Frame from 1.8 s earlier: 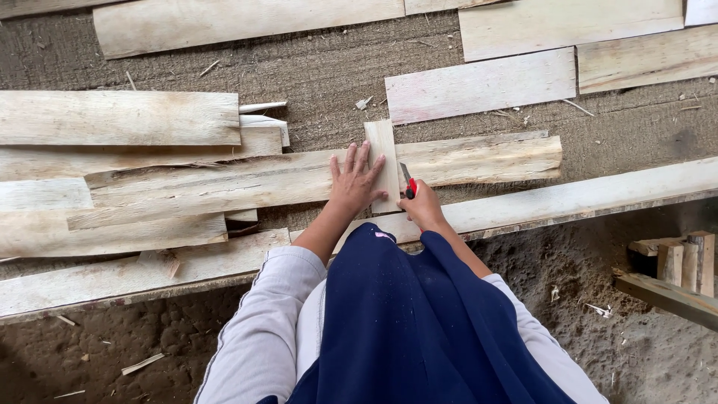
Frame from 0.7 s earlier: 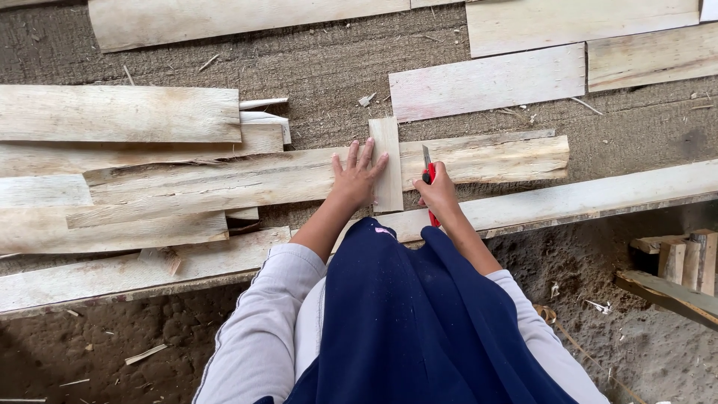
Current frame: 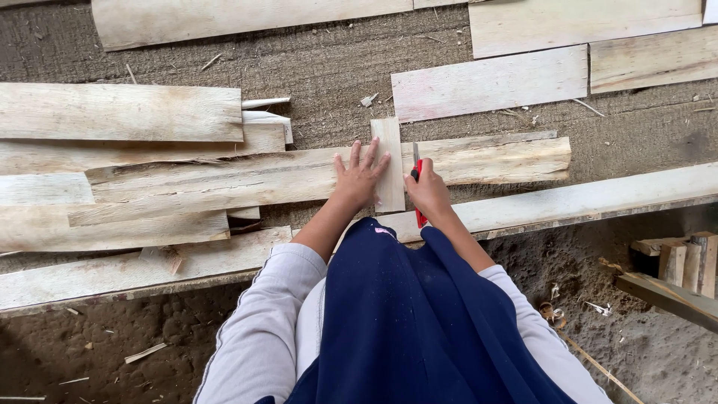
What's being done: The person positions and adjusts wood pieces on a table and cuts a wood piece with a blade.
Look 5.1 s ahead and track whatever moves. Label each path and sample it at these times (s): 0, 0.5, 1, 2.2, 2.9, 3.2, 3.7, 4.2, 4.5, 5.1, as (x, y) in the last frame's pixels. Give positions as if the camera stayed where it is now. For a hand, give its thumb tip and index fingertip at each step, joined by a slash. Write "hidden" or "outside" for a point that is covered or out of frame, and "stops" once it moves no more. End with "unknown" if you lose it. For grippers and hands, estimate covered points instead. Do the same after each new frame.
red utility knife: (417, 172) (405, 165) (406, 182) (405, 165) (408, 210) (415, 194) (405, 161) (410, 208) (424, 199) (420, 187)
long cracked veneer strip: (306, 176) (307, 176) (306, 177) (306, 178) (307, 177) (308, 177) (309, 177) (304, 178) (235, 184) (248, 180)
short veneer piece with ragged edge: hidden hidden hidden hidden hidden hidden hidden (482, 168) (507, 165) (545, 164)
left hand: (378, 205)/(387, 157) (383, 201)/(393, 160) (375, 198)/(393, 160) (375, 197)/(393, 161) (375, 198)/(392, 160) (376, 198)/(392, 160) (377, 199)/(392, 161) (378, 198)/(393, 161) (380, 193)/(389, 155) (358, 148)/(356, 149)
right hand: (409, 175)/(418, 172) (395, 168)/(409, 164) (397, 189)/(410, 183) (398, 170)/(411, 164) (401, 222)/(413, 215) (406, 201)/(419, 198) (400, 163)/(411, 164) (405, 221)/(415, 214) (412, 210)/(425, 204) (405, 194)/(414, 191)

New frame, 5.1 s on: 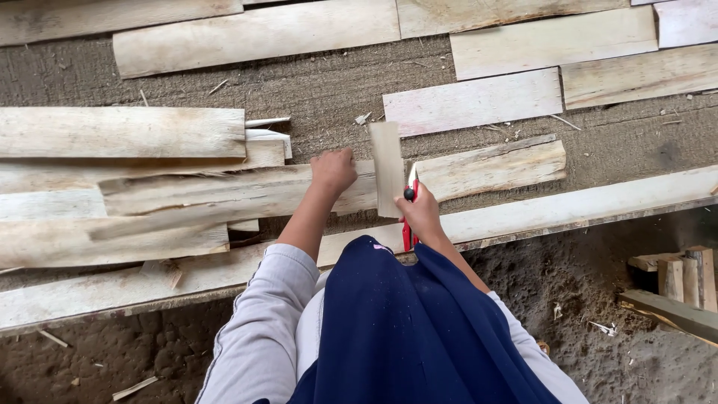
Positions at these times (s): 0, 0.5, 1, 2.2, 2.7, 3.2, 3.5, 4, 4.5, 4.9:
red utility knife: (411, 195) (445, 180) (437, 178) (400, 188) (391, 198) (395, 198) (390, 198) (405, 190) (390, 192) (383, 181)
small wooden guide strip: (388, 169) (429, 145) (415, 148) (378, 171) (364, 180) stops
long cracked veneer strip: (247, 194) (298, 199) (356, 196) (355, 186) (370, 179) (377, 178) stops
left hand: (351, 162)/(350, 164) (344, 174)/(344, 170) (352, 170)/(354, 163) (339, 171)/(349, 156) (365, 190)/(360, 165) (366, 194)/(361, 164) (366, 195)/(361, 164) (365, 200)/(360, 164) stops
right hand: (396, 202)/(405, 199) (430, 181)/(439, 180) (422, 181)/(433, 178) (387, 196)/(397, 191) (379, 206)/(392, 199) (383, 205)/(393, 197) (380, 204)/(388, 195) (391, 193)/(399, 186) (381, 199)/(387, 191) (372, 186)/(385, 183)

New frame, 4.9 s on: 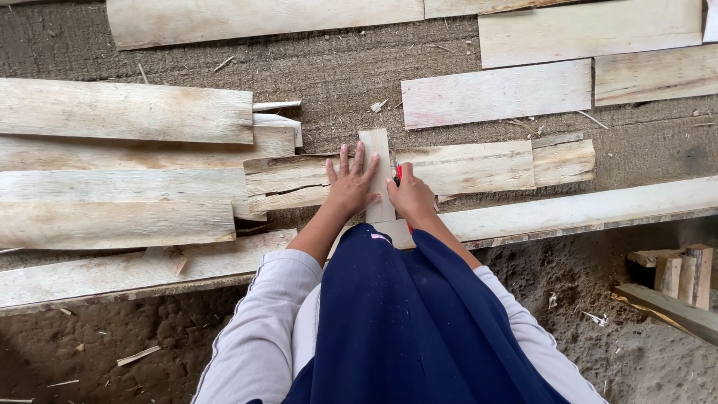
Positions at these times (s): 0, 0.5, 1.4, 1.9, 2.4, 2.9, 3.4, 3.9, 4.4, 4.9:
red utility knife: (398, 176) (395, 176) (403, 198) (394, 170) (397, 205) (406, 193) (396, 175) (400, 214) (402, 199) (432, 166)
long cracked veneer strip: (392, 169) (389, 173) (390, 177) (320, 181) (316, 182) stops
right hand: (388, 181)/(401, 178) (387, 183)/(400, 177) (393, 202)/(407, 200) (387, 176)/(401, 171) (390, 214)/(403, 209) (395, 197)/(409, 194) (389, 182)/(401, 176) (392, 227)/(406, 219) (409, 209)/(405, 197) (431, 185)/(434, 150)

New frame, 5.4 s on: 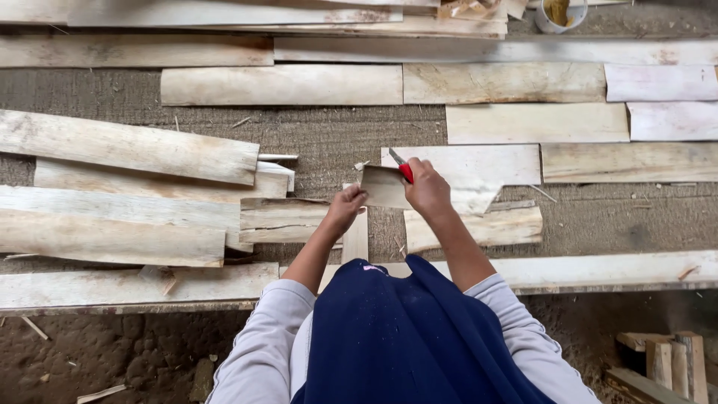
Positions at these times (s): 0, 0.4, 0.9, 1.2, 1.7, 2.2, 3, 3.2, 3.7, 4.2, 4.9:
red utility knife: (406, 171) (417, 174) (417, 154) (419, 152) (419, 154) (434, 150) (435, 150) (435, 150) (435, 150) (436, 148) (378, 225)
short rectangular veneer piece with dark streak: (435, 191) (383, 140) (380, 126) stops
left hand: (367, 194)/(369, 188) (327, 158)/(324, 151) (326, 143)/(319, 135) (327, 142)/(321, 133) (331, 140)/(323, 129) (334, 143)/(323, 128) (336, 144)/(325, 128) (336, 145)/(324, 129) (338, 147)/(325, 129) (338, 151)/(330, 134) (352, 217)/(333, 186)
right hand: (402, 183)/(408, 171) (405, 167)/(415, 170) (407, 150)/(414, 154) (409, 149)/(416, 153) (409, 151)/(417, 155) (426, 147)/(436, 148) (425, 148)/(436, 148) (425, 148)/(436, 148) (426, 149)/(437, 148) (426, 148)/(436, 145) (370, 236)/(378, 225)

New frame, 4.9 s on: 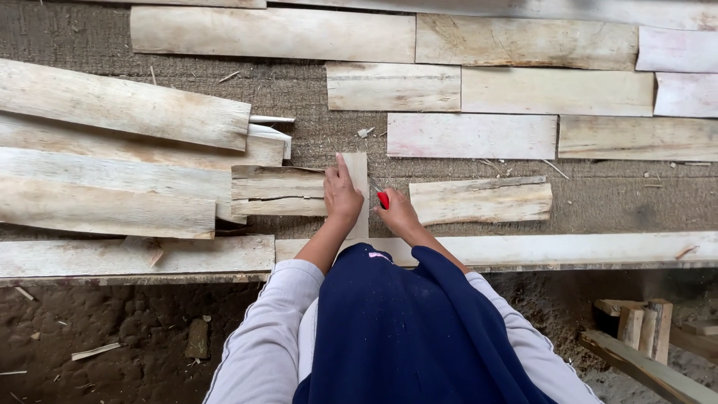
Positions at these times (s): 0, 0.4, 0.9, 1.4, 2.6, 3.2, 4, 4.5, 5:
red utility knife: (383, 199) (418, 200) (428, 180) (458, 181) (369, 174) (317, 168) (262, 158) (220, 171) (127, 182)
small wooden guide strip: (356, 195) (356, 192) (269, 201) stops
long cracked veneer strip: (289, 192) (289, 191) (292, 194) (292, 194) (266, 194) (256, 201) (118, 184) (52, 203) (48, 219)
short veneer piece with ragged edge: (480, 201) (485, 202) (473, 206) (425, 199) (335, 172) (283, 174) (146, 157) (71, 165) (69, 191)
curved beige veneer sheet: (73, 208) (73, 208) (73, 208) (73, 208) (73, 208) (73, 208) (73, 208) (73, 208) outside
left hand: (356, 190)/(336, 155) (361, 197)/(351, 162) (404, 197)/(404, 191) (368, 174)/(367, 173) (306, 191)/(306, 192) (305, 208)/(308, 208) (176, 186)/(184, 191) (105, 192)/(122, 203) (104, 214)/(102, 228)
right hand: (375, 210)/(383, 199) (430, 213)/(420, 180) (424, 196)/(424, 182) (450, 196)/(451, 189) (346, 184)/(359, 168) (306, 188)/(306, 174) (252, 165)/(253, 157) (224, 187)/(224, 182) (120, 204)/(127, 178)

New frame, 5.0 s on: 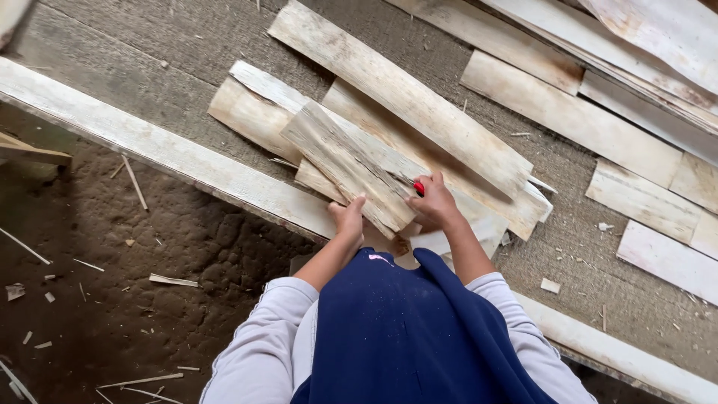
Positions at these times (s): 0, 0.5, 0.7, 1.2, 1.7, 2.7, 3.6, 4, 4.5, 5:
red utility knife: (420, 187) (412, 176) (396, 170) (360, 144) (391, 147) (457, 143) (465, 148) (438, 148) (449, 134) (451, 121)
small wooden guide strip: (435, 241) (435, 241) (435, 241) (435, 241) (435, 241) (435, 241) (418, 201) (402, 164) (370, 177) (370, 177)
long cracked veneer strip: (320, 182) (271, 143) (250, 109) (221, 101) (176, 51) stops
short veneer piece with ragged edge: (350, 168) (307, 122) (290, 98) (246, 75) (198, 22) stops
curved beige veneer sheet: (269, 123) (236, 73) (232, 23) (220, 13) outside stops
whitish veneer sheet: (365, 140) (365, 140) (365, 140) (365, 140) (362, 153) (377, 154) (362, 134) (336, 101) (298, 105) (298, 105)
tan stained veneer sheet: (432, 160) (432, 160) (432, 160) (432, 160) (432, 160) (432, 160) (395, 110) (365, 98) (372, 104) (372, 104)
wide cream veneer sheet: (398, 99) (398, 99) (398, 99) (398, 99) (398, 99) (398, 91) (388, 73) (379, 88) (330, 107) (332, 106)
narrow white veneer strip with split end: (540, 201) (540, 201) (540, 201) (540, 201) (540, 201) (540, 201) (540, 201) (540, 201) (441, 145) (441, 142)
left hand: (361, 197)/(336, 204) (332, 158)/(310, 172) (315, 143)/(300, 149) (290, 130)/(275, 133) (345, 126)/(345, 111) (401, 193)/(393, 208) (360, 148)/(347, 146) (396, 139)/(381, 133) (355, 141)/(352, 145) (344, 123)/(318, 136)
right hand: (408, 203)/(414, 182) (394, 182)/(405, 161) (376, 178)/(384, 165) (351, 162)/(345, 145) (393, 158)/(395, 149) (454, 146)/(462, 140) (462, 151)/(470, 144) (437, 153)/(444, 147) (442, 138)/(450, 125) (436, 128)/(443, 125)

